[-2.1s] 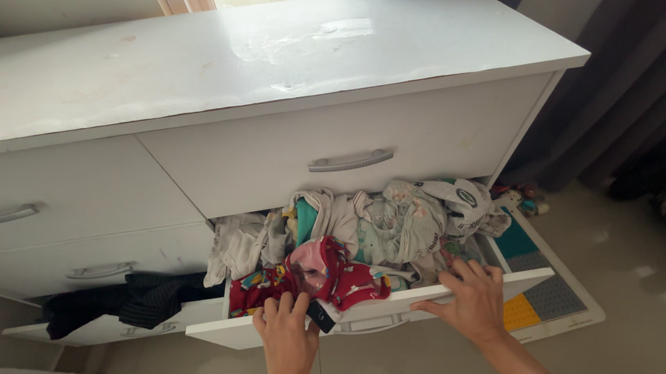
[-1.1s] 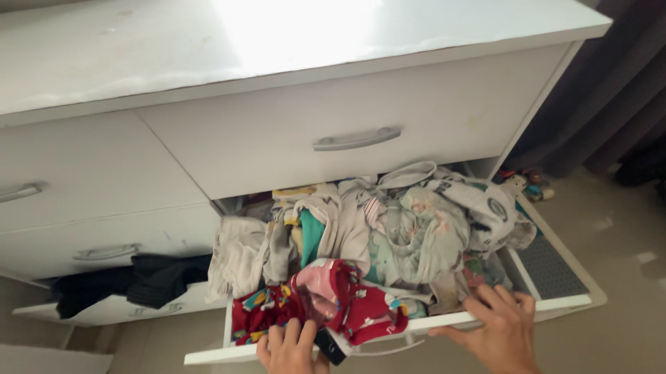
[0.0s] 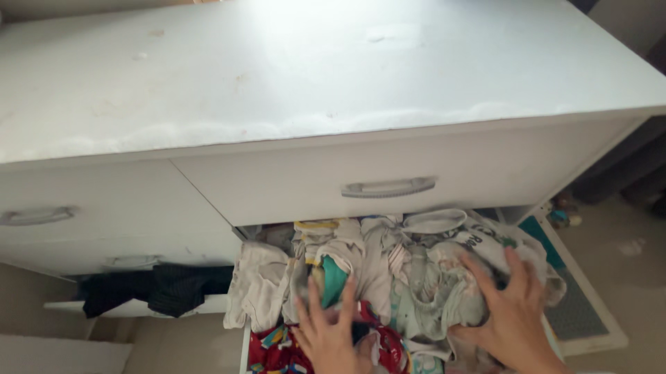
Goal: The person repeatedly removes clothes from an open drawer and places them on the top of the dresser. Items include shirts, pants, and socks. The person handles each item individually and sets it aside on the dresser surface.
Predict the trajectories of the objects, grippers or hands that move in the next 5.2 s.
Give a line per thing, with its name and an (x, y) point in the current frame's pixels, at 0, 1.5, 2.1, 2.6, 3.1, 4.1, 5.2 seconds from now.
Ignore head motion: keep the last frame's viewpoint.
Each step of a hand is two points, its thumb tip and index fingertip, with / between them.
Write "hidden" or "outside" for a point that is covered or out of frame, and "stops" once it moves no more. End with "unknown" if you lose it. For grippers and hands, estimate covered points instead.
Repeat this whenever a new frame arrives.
pale green floral garment: (442, 291) (445, 172) outside outside outside (54, 53) (54, 53)
left hand: (377, 339)/(351, 272) (359, 158)/(364, 142) outside outside outside (119, 58)/outside (510, 369)/(502, 317)
right hand: (451, 330)/(465, 258) (523, 127)/(486, 86) outside outside outside (160, 4)/outside (534, 307)/(547, 267)

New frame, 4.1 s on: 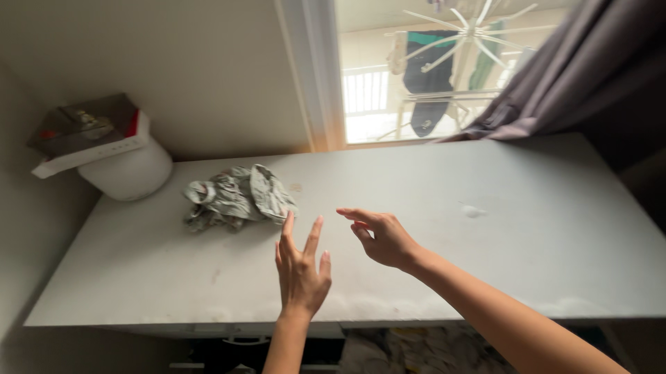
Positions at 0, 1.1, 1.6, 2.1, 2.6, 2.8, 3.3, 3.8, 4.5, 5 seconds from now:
white garment with green logos: hidden (566, 350) (575, 364) outside (373, 292) (289, 228) (242, 191) (261, 214) stops
left hand: (327, 253)/(318, 218) outside outside outside (384, 302)/(362, 261) (282, 236)/(273, 208) (263, 209)/(237, 191) (291, 224)/(269, 203) (495, 360)/(483, 335) outside
right hand: (353, 226)/(337, 209) outside/(583, 359) outside/(554, 366) (570, 356)/(552, 357) (399, 288)/(386, 250) (322, 224)/(323, 209) (298, 219)/(287, 199) (347, 220)/(331, 208) (557, 322)/(536, 309) outside/(614, 365)

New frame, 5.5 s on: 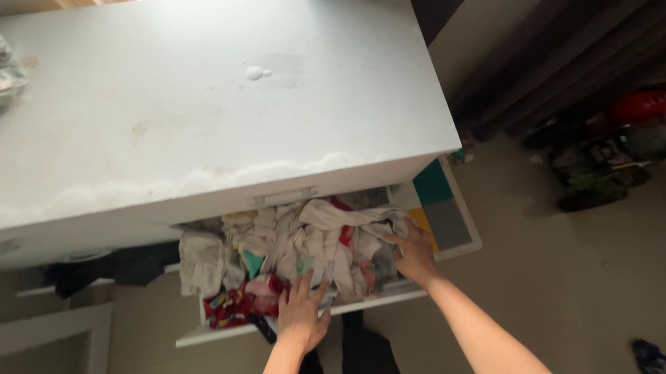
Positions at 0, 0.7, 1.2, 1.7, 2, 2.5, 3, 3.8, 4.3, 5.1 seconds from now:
small off-white garment: (352, 216) (351, 226) (362, 234) (169, 208) outside outside outside outside stops
red patterned garment: (248, 301) (248, 301) (248, 301) (248, 301) (248, 301) (248, 301) (248, 301) (248, 301) (278, 311) (262, 314)
left hand: (327, 315)/(326, 282) (333, 301)/(335, 266) (375, 277)/(323, 203) (199, 237)/(119, 170) outside outside outside (229, 297)/(220, 278) (304, 314)/(289, 305) (250, 288)/(262, 294)
right hand: (398, 254)/(386, 239) (395, 241)/(395, 232) (371, 235)/(355, 220) (139, 218)/(121, 145) outside outside (23, 139)/(1, 93) (308, 251)/(284, 242) (351, 311)/(338, 299) (281, 312)/(282, 284)

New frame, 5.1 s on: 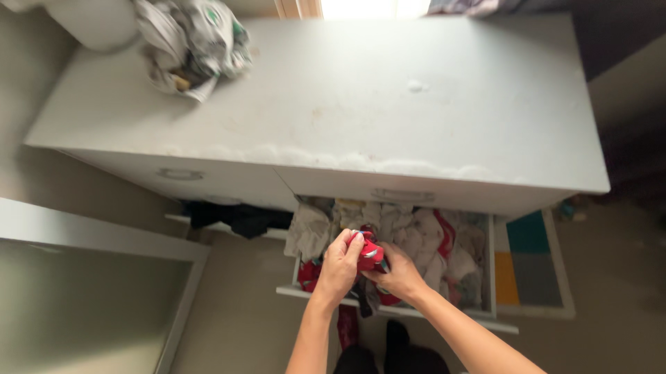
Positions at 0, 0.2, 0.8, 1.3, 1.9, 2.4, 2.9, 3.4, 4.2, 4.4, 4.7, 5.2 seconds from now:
red patterned garment: (359, 262) (343, 253) (260, 128) (136, 5) (203, 68) (189, 58) stops
light grey pants with black cuffs: (366, 297) (366, 297) (366, 297) (366, 297) (366, 297) (366, 297) (366, 297) (366, 297) (365, 296) (358, 292) (361, 259) (364, 214)
left hand: (360, 235)/(365, 245) (332, 207)/(345, 212) (160, 58)/(192, 51) (36, 14)/(35, 7) (187, 119)/(174, 98) (180, 112)/(156, 79) (273, 204)/(261, 170) (333, 276)/(334, 246) (346, 295)/(348, 289) (346, 279)/(347, 270) (346, 241)/(351, 245) (314, 196)/(322, 194)
right hand: (366, 272)/(372, 250) (368, 246)/(368, 229) (289, 149)/(299, 117) (219, 3)/outside (207, 85)/(193, 43) (234, 90)/(205, 49) (339, 179)/(315, 149) (403, 258)/(392, 235) (388, 303)/(386, 284) (390, 302)/(387, 285) (402, 284)/(407, 266) (422, 252)/(415, 244)

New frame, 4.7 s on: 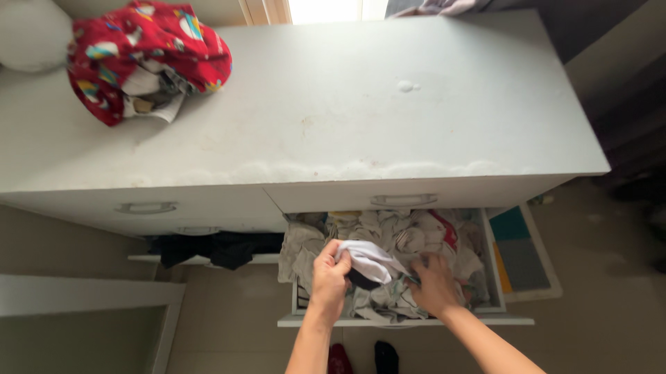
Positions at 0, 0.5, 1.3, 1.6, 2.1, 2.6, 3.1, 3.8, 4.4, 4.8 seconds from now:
light grey pants with black cuffs: (369, 264) (369, 216) (380, 226) (301, 178) (105, 44) (123, 75) stops
purple-grey curtain: (572, 21) (572, 21) (572, 21) (572, 21) (572, 21) (572, 21) (572, 21) outside outside outside
left hand: (351, 247)/(357, 251) (320, 200)/(328, 197) (375, 207)/(360, 164) (280, 139)/(280, 118) (100, 56)/(89, 39) (130, 104)/(86, 58) (158, 81)/(123, 18) (365, 63)/outside (395, 94)/(396, 47) (389, 130)/(387, 90)
right hand: (410, 283)/(411, 264) (429, 246)/(419, 239) (352, 147)/(338, 139) (286, 119)/(287, 77) (196, 45)/(140, 12) (177, 88)/(133, 44) (305, 24)/outside outside outside (595, 88)/(585, 54)

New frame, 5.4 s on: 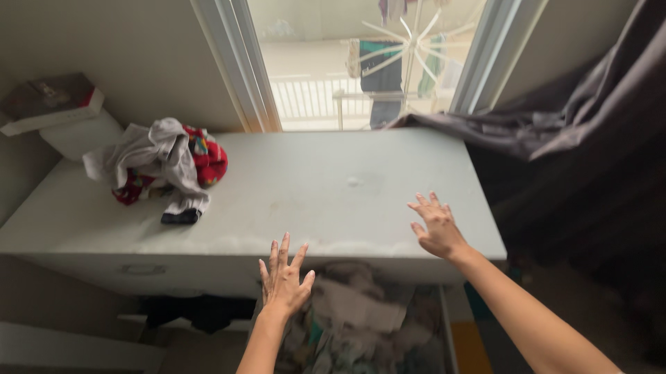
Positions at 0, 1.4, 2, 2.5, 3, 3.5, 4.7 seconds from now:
pale pink dotted garment: (356, 303) (333, 287) (295, 253) (224, 194) (118, 126) (144, 138) (134, 140)
left hand: (312, 274)/(305, 244) (322, 334)/(317, 293) (286, 246)/(290, 236) (211, 181)/(217, 172) (116, 155)/(77, 110) (176, 186)/(160, 151) (266, 254)/(257, 231)
right hand: (414, 224)/(410, 203) (382, 290)/(382, 280) (316, 202)/(314, 196) (254, 203)/(254, 184) (163, 122)/(153, 98) (194, 169)/(182, 131) (319, 246)/(307, 245)

